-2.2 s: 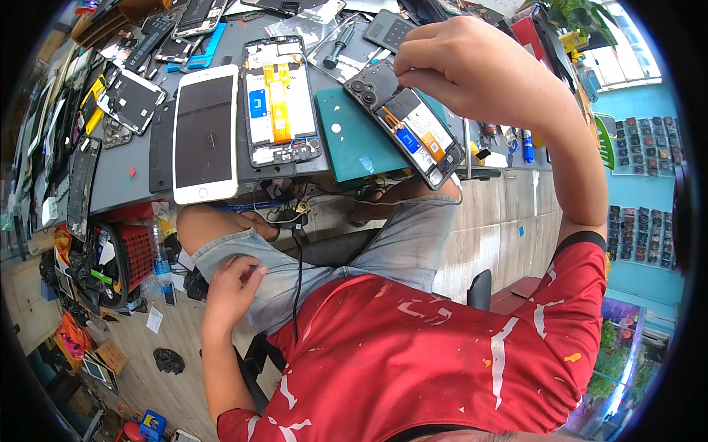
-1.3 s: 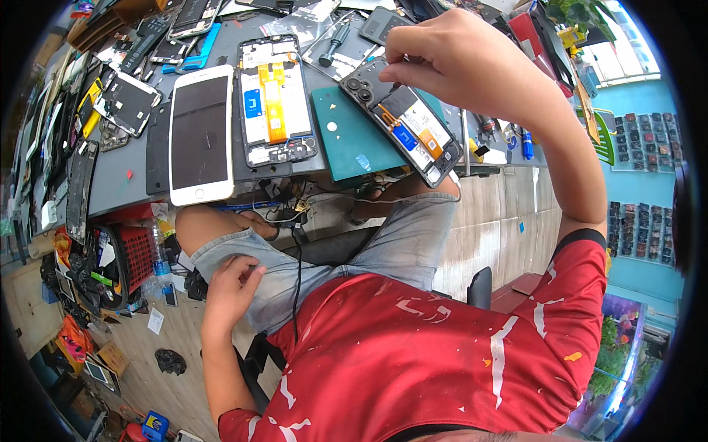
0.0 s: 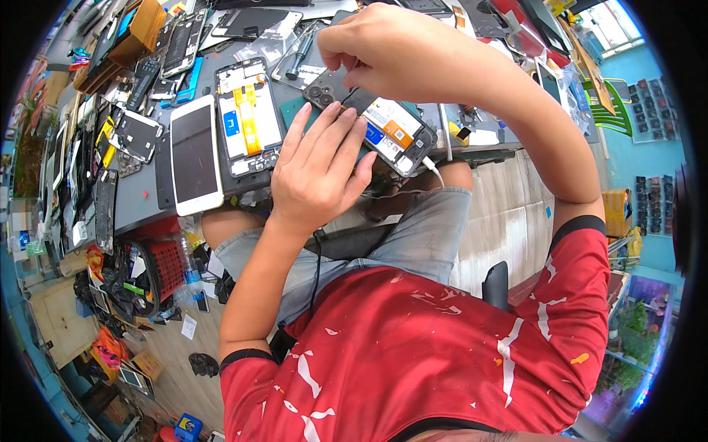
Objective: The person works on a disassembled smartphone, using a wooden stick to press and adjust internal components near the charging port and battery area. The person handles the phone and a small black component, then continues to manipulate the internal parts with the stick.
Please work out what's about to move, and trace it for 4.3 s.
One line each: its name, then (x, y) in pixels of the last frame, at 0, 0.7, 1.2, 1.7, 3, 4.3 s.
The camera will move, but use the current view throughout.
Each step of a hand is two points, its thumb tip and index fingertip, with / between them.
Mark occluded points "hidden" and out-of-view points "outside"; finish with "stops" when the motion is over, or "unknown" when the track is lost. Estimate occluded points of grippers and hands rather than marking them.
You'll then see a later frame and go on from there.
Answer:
wooden stick tool: (351, 93) (345, 94) (350, 60) hidden (405, 75) (422, 91)
left hand: (361, 153)/(361, 124) (358, 157)/(366, 131) (358, 155)/(366, 129) (358, 155)/(368, 129) (358, 151)/(364, 122) (306, 43)/(300, 28)
right hand: (349, 68)/(358, 60) (347, 70)/(356, 62) (349, 68)/(351, 57) (358, 64)/(356, 56) (429, 101)/(411, 88) (429, 98)/(415, 86)

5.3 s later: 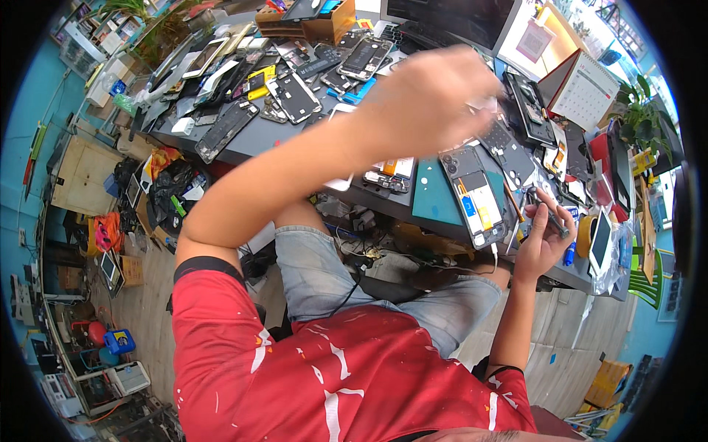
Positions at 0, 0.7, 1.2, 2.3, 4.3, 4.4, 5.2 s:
dark precision screwdriver: (551, 215) (546, 212) (542, 208) (529, 201) (534, 206) stops
left hand: (488, 114)/(486, 94) (476, 125)/(475, 117) (483, 145)/(481, 136) (485, 139)/(474, 130) (488, 138)/(483, 131) (487, 136)/(482, 130) (454, 176)/(451, 172)
right hand: (539, 210)/(555, 205) (534, 206)/(561, 200) (529, 203)/(552, 198) (524, 199)/(543, 194) stops

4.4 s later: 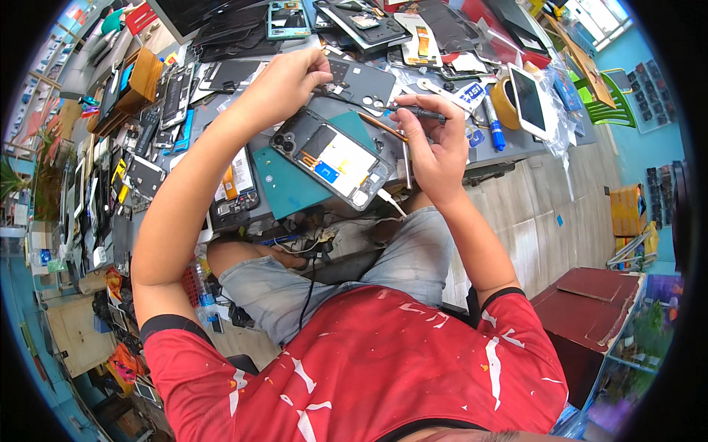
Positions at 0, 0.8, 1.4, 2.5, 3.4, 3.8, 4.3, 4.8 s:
dark precision screwdriver: (421, 113) (422, 108) (429, 107) (407, 156) (412, 159) (410, 163) (412, 166) (407, 175)
small black component: hidden (301, 147) (334, 158) (346, 189) (356, 196) (361, 197) stops
left hand: (327, 75)/(320, 72) (294, 150)/(291, 146) (331, 164)/(327, 135) (344, 191)/(330, 153) (354, 198)/(342, 159) (359, 197)/(347, 160) stops
right hand: (402, 116)/(419, 96) (409, 113)/(424, 92) (414, 111)/(428, 88) (393, 159)/(399, 122) (402, 157)/(411, 119) (401, 161)/(411, 123) (403, 165)/(413, 125) (394, 179)/(405, 131)

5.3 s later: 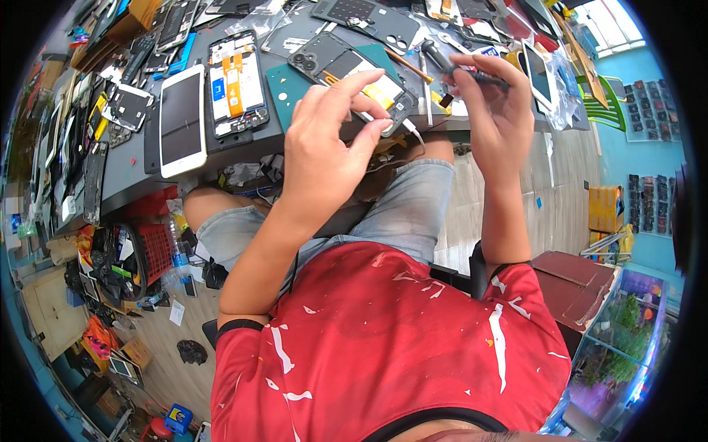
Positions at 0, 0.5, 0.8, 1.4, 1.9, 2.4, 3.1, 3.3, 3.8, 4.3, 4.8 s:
wooden stick tool: (408, 65) (408, 65) (408, 65) (399, 61) (448, 55) (432, 101) (429, 105) (426, 102) (422, 99) stops
dark precision screwdriver: (482, 77) (461, 60) hidden hidden hidden (434, 51) stops
small black component: (392, 120) (384, 95) (384, 81) (385, 90) (395, 101) (399, 105) (399, 108) (401, 108) (401, 106) hidden hidden
left hand: (380, 121)/(379, 74) (370, 99)/(371, 51) (375, 84)/(370, 38) (372, 91)/(372, 38) (383, 101)/(383, 38) (390, 108)/(394, 38) (391, 110)/(393, 41) (393, 109)/(396, 38) (390, 109)/(388, 33) (382, 102)/(383, 32) (379, 104)/(385, 36)
right hand: (458, 79)/(475, 54) (453, 52)/(450, 42) (444, 55)/(443, 45) (411, 71)/(414, 62) (455, 64)/(451, 55) (463, 108)/(452, 96) (463, 110)/(451, 102) (460, 111)/(447, 100) (460, 104)/(442, 95) (454, 97)/(437, 90) (448, 98)/(433, 92)

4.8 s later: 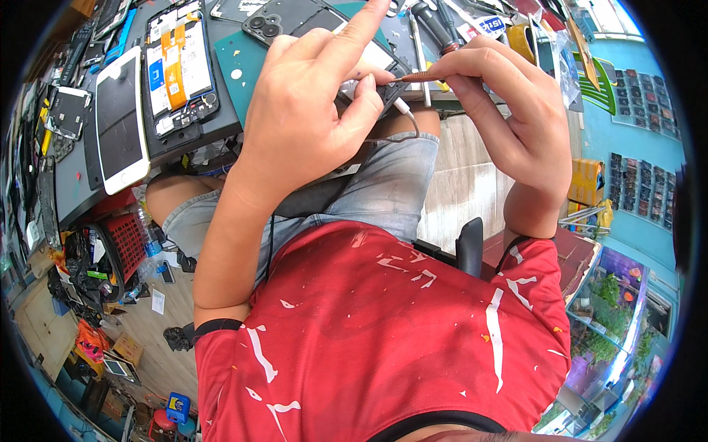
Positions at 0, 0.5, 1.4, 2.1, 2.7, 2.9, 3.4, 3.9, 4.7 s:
wooden stick tool: (421, 77) (419, 78) (419, 80) (416, 80) (414, 80) (411, 77) (403, 75) (402, 75) (421, 63)
left hand: (365, 79)/outside (368, 78)/outside (368, 78)/outside (365, 75)/(397, 3) (365, 77)/(403, 5) (368, 77)/(409, 1) (367, 77)/outside (367, 81)/(399, 5) (356, 74)/outside
right hand: (458, 78)/(440, 68) (457, 80)/(437, 71) (457, 82)/(437, 71) (454, 81)/(432, 72) (451, 80)/(432, 69) (450, 76)/(429, 67) (438, 75)/(426, 58) (425, 64)/(406, 54) (416, 78)/(420, 57)

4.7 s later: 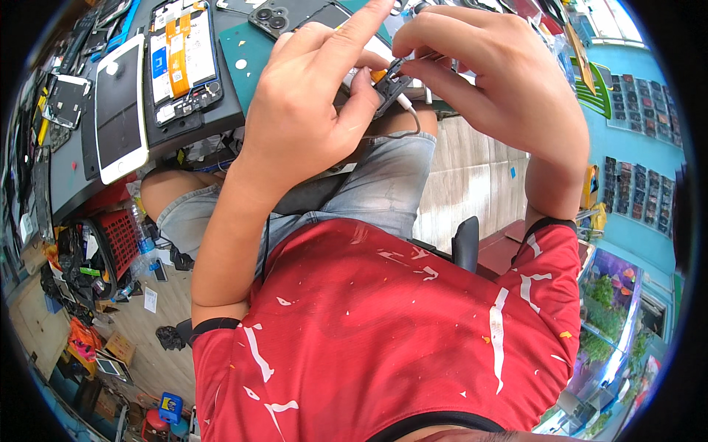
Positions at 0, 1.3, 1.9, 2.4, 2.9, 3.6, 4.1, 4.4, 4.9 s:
right hand: (421, 73)/(425, 53) (404, 69)/(413, 47) (418, 74)/(419, 51) (421, 76)/(418, 56) (411, 78)/(404, 60) (403, 77)/(419, 59) (375, 61)/(399, 52) (397, 58)/(413, 46) (410, 73)/(416, 49)

